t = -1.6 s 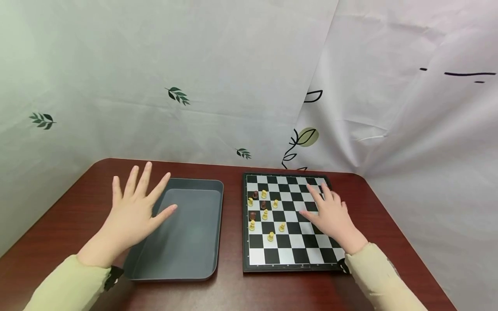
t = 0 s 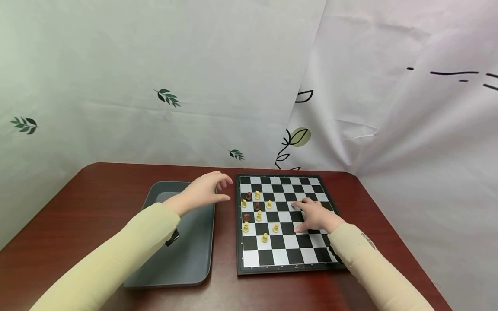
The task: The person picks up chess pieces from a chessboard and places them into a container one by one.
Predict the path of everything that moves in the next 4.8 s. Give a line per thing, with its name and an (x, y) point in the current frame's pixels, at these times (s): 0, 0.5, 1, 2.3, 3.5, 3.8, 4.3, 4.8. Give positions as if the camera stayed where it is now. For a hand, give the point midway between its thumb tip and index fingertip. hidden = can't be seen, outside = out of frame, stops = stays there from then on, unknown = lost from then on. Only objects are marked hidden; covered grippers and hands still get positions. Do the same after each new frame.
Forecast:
yellow chess pawn: (244, 203) (244, 203) (244, 203) (244, 203) (244, 197) (243, 192) (238, 186) (226, 184)
left hand: (226, 193) (236, 198) (239, 201) (240, 206) (240, 199) (239, 194) (234, 188) (220, 186)

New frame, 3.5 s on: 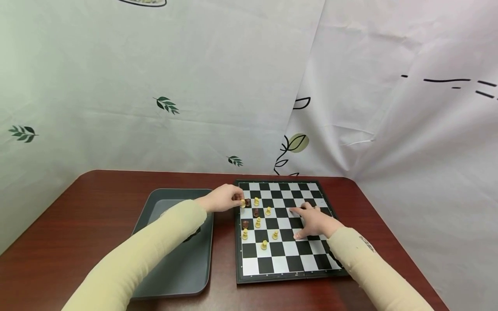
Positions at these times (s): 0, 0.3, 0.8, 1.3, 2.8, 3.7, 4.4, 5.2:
yellow chess pawn: (243, 203) (242, 198) (238, 192) (225, 190) (199, 201) (203, 206) stops
left hand: (240, 205) (239, 200) (233, 194) (219, 192) (193, 204) (197, 207) (200, 209) (194, 205)

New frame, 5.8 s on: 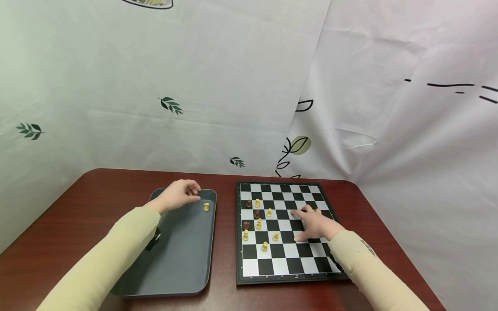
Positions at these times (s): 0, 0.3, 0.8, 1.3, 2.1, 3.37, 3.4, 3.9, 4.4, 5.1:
left hand: (193, 197) (200, 199) (210, 202) (220, 205) (237, 215) (244, 227) stops

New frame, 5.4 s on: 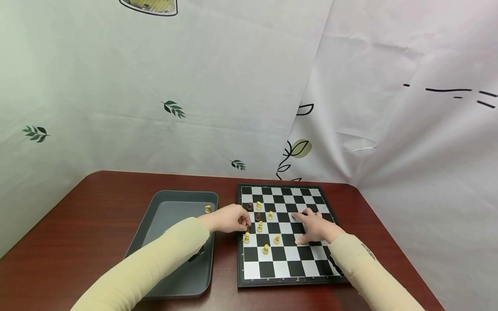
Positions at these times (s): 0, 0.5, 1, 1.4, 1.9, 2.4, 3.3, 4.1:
dark brown chess pawn: (248, 227) (248, 222) (246, 218) (240, 212) (233, 211) (223, 212) (211, 215) (208, 218)
left hand: (244, 231) (245, 223) (242, 219) (237, 213) (227, 211) (217, 211) (205, 216) (202, 218)

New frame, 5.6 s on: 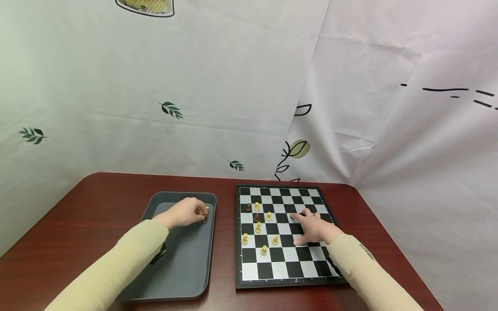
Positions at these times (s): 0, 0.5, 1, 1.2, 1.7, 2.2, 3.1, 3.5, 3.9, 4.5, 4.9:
left hand: (200, 218) (200, 213) (208, 210) (210, 210) (214, 210) (224, 211) (238, 228) (240, 236) (243, 240) stops

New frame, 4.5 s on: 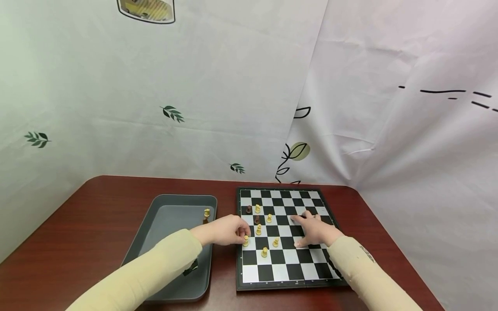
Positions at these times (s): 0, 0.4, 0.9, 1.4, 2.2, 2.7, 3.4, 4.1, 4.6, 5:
yellow chess pawn: (245, 241) (246, 241) (246, 241) (246, 238) (238, 226) (228, 221) (210, 223) (204, 230) stops
left hand: (243, 243) (244, 242) (244, 243) (244, 238) (234, 227) (223, 222) (205, 224) (200, 232) stops

